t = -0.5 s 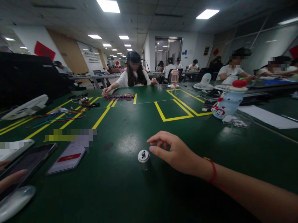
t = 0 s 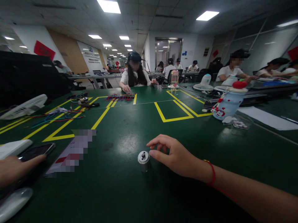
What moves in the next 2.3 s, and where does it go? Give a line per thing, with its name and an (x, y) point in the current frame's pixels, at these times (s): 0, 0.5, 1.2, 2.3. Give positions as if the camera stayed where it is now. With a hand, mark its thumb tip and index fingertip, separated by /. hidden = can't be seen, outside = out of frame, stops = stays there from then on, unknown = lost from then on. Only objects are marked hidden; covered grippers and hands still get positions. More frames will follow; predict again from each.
right hand: (152, 153)/(148, 147) (152, 152)/(146, 151) (151, 149)/(148, 151) (153, 155)/(143, 153)

